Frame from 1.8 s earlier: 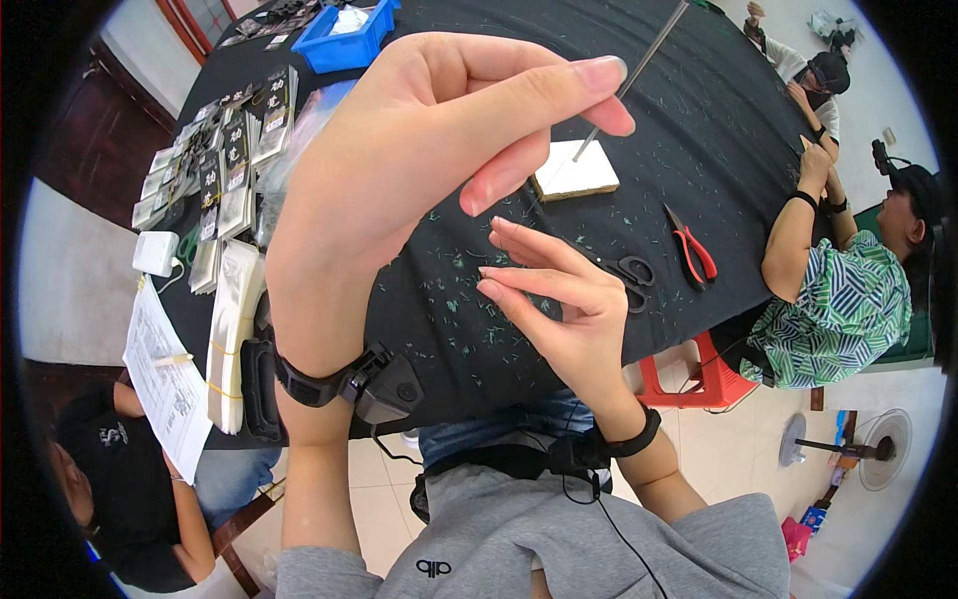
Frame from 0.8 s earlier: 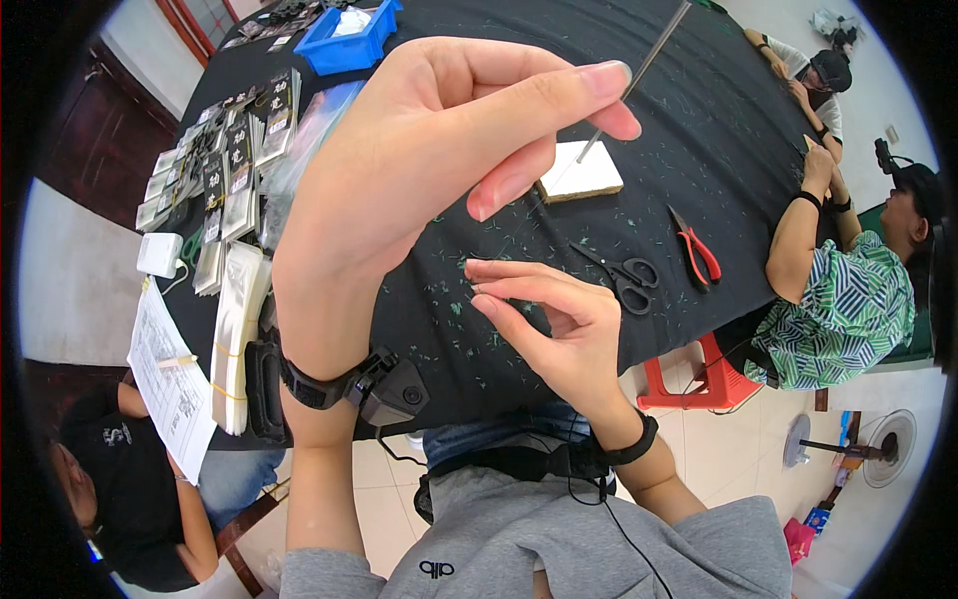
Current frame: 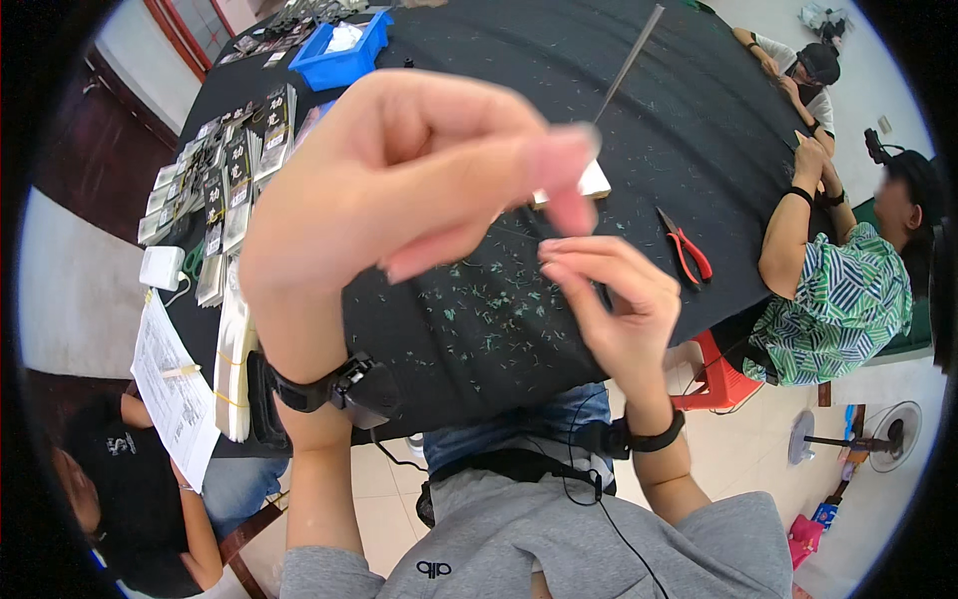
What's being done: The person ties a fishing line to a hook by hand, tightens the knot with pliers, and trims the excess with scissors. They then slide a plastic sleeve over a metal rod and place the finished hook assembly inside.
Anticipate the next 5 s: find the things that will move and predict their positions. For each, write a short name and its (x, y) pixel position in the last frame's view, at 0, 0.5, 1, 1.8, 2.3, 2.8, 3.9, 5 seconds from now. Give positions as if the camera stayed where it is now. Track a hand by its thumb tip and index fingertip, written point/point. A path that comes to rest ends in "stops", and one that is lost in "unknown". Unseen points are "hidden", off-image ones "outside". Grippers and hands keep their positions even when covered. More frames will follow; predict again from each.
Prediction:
fishing hook with green line: (540, 262) (623, 288) (570, 317) (536, 354) (552, 399) (552, 403) (547, 394) (561, 399)
left hand: (556, 121)/(542, 210) (479, 578)/(557, 561) (543, 330)/(570, 282) (532, 369)/(528, 360) (528, 405)/(531, 395) (530, 415)/(531, 396) (534, 413)/(538, 398) (540, 418)/(543, 405)
right hand: (557, 272)/(557, 259) (631, 300)/(636, 272) (590, 355)/(591, 336) (574, 392)/(567, 371) (573, 411)/(583, 400) (573, 406)/(579, 401) (580, 395)/(587, 376) (559, 410)/(570, 401)

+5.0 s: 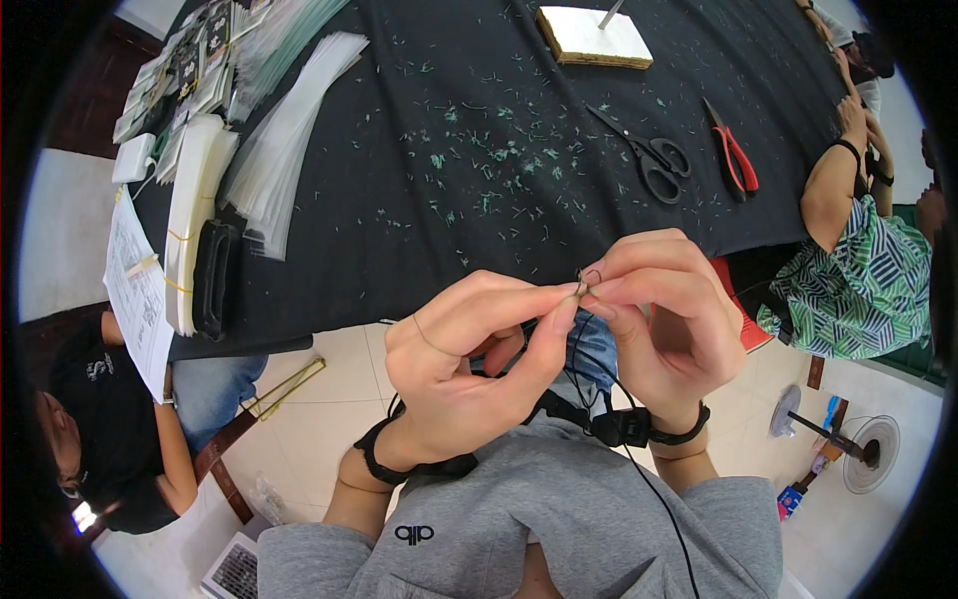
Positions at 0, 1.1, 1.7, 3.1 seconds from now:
fishing hook with green line: (585, 283) (586, 288) (587, 296) (576, 301)
right hand: (580, 300)/(602, 285) (573, 304)/(599, 268) (574, 320)/(592, 294) (570, 310)/(583, 276)

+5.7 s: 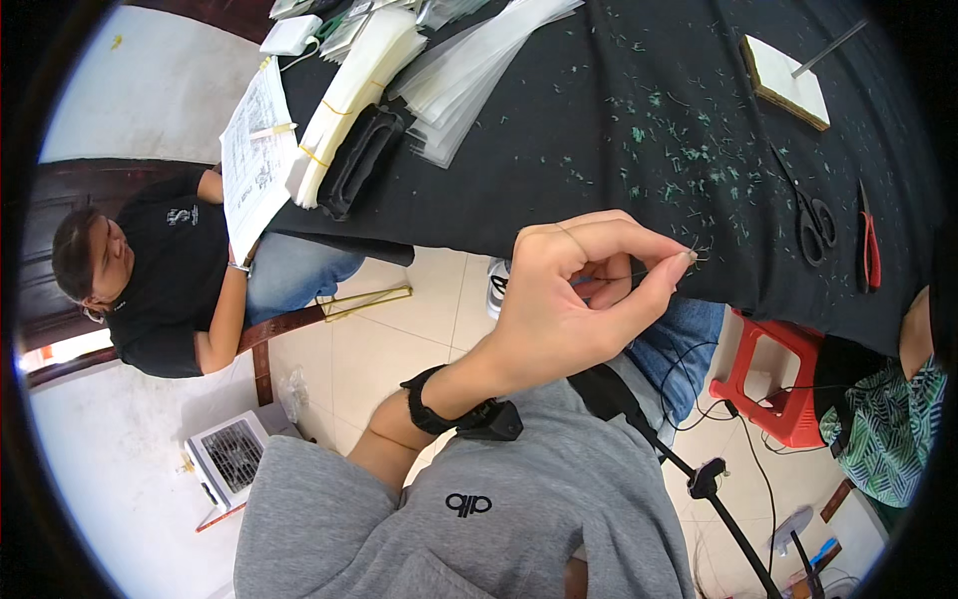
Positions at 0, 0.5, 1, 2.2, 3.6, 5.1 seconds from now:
fishing hook with green line: (696, 255) (697, 259) (703, 266) (719, 245) (714, 218) (713, 237)
red-handled pliers: (868, 237) (868, 237) (868, 237) (868, 237) (771, 288) (783, 282)
left hand: (663, 272)/(674, 261) (664, 274)/(674, 263) (669, 280)/(680, 269) (697, 257)/(710, 244) (681, 228)/(698, 217) (689, 251)/(699, 240)

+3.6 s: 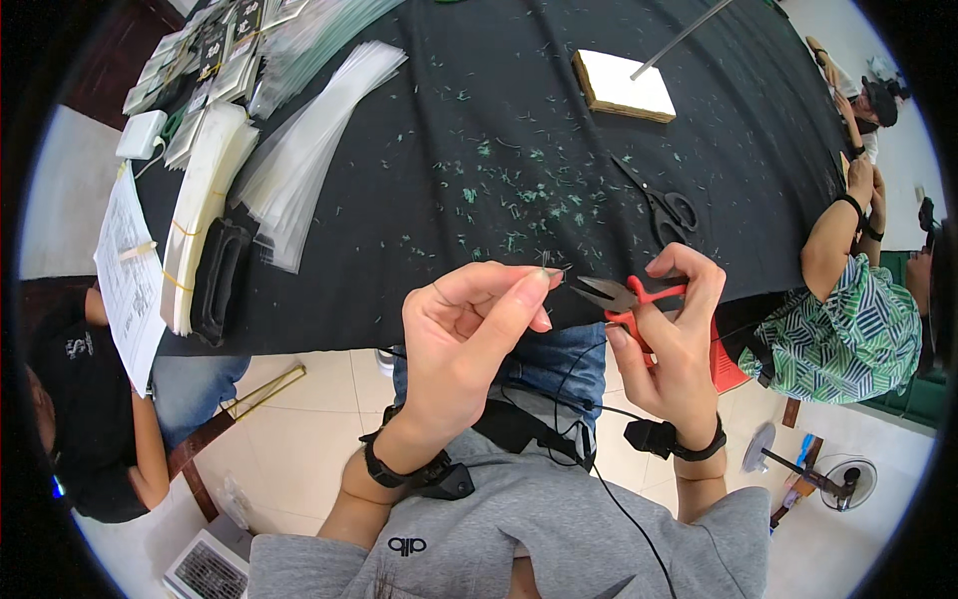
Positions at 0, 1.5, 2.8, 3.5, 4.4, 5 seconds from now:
fishing hook with green line: (557, 270) (562, 284) (571, 297) (549, 273) (563, 282) (564, 287)
red-handled pliers: (635, 304) (643, 301) (666, 276) (670, 166) (632, 304) (625, 311)
left hand: (525, 291)/(541, 272) (540, 302)/(547, 292) (548, 315)/(557, 309) (531, 285)/(538, 276) (541, 303)/(546, 287) (544, 308)/(546, 294)
right hand: (606, 339)/(619, 313) (622, 342)/(646, 327) (635, 307)/(651, 305) (650, 197)/(639, 201) (618, 341)/(636, 322) (614, 348)/(634, 327)

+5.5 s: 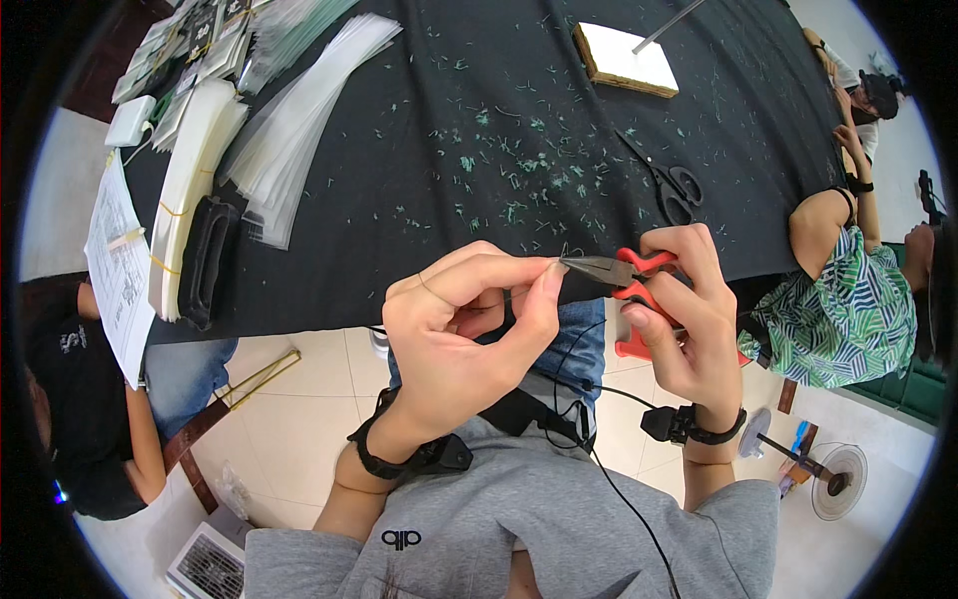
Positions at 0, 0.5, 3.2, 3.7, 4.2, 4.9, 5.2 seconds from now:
fishing hook with green line: (564, 259) (521, 245) (563, 254) (560, 256) (543, 251) (501, 246) (516, 252)
red-handled pliers: (635, 279) (739, 173) (728, 178) stops
left hand: (545, 280)/(547, 264) (507, 260)/(515, 246) (542, 272)/(553, 260) (541, 274)/(548, 263) (519, 267)/(530, 253) (489, 262)/(496, 260) (498, 263)/(505, 257)
right hand: (617, 323)/(644, 305) (731, 188)/(749, 194) unknown

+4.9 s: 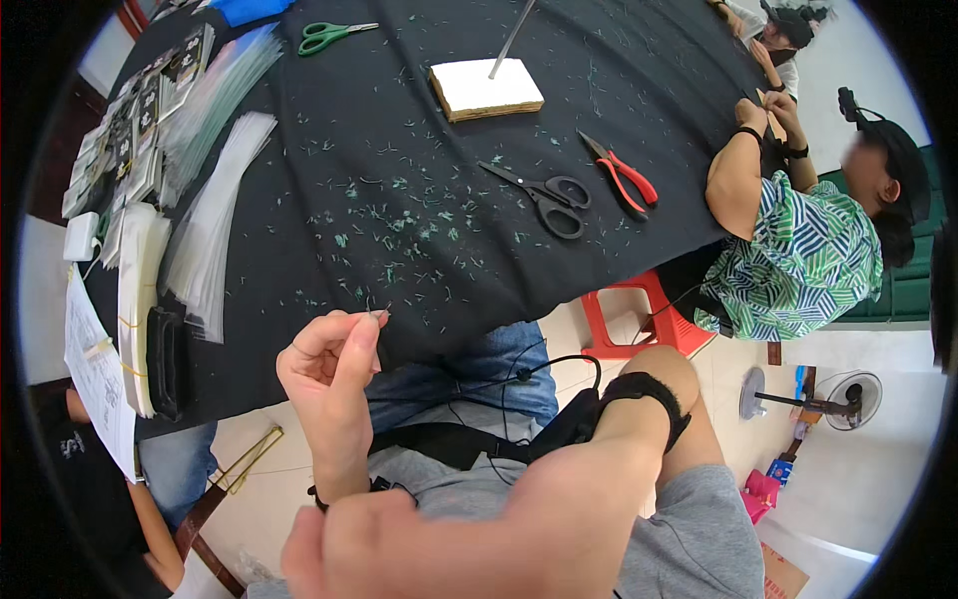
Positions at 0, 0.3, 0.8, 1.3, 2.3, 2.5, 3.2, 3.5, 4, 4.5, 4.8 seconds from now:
fishing hook with green line: (376, 310) (388, 312) (384, 306) (389, 302) (392, 305) (396, 306) stops
black scissors: (545, 196) (545, 196) (546, 195) (540, 227) (576, 221) (605, 226) (540, 284) (513, 296) (506, 300) (512, 301) (515, 298)
left hand: (368, 326)/(373, 323) (375, 325)/(377, 319) (374, 324)/(378, 309) (376, 321)/(382, 305) (378, 322)/(384, 306) (379, 327)/(387, 309) (375, 320)/(390, 302) (377, 325)/(393, 307) (379, 327)/(394, 308) (387, 328)/(397, 308) (398, 329)/(401, 305)
right hand: outside/(360, 556) (433, 493)/(399, 471) (573, 220)/(578, 196) (594, 210)/(596, 196) (592, 241)/(596, 219) (593, 235)/(594, 209) (502, 330)/(541, 266) (502, 327)/(532, 292) (504, 331)/(526, 293) (510, 329)/(529, 298) (513, 326)/(532, 299)

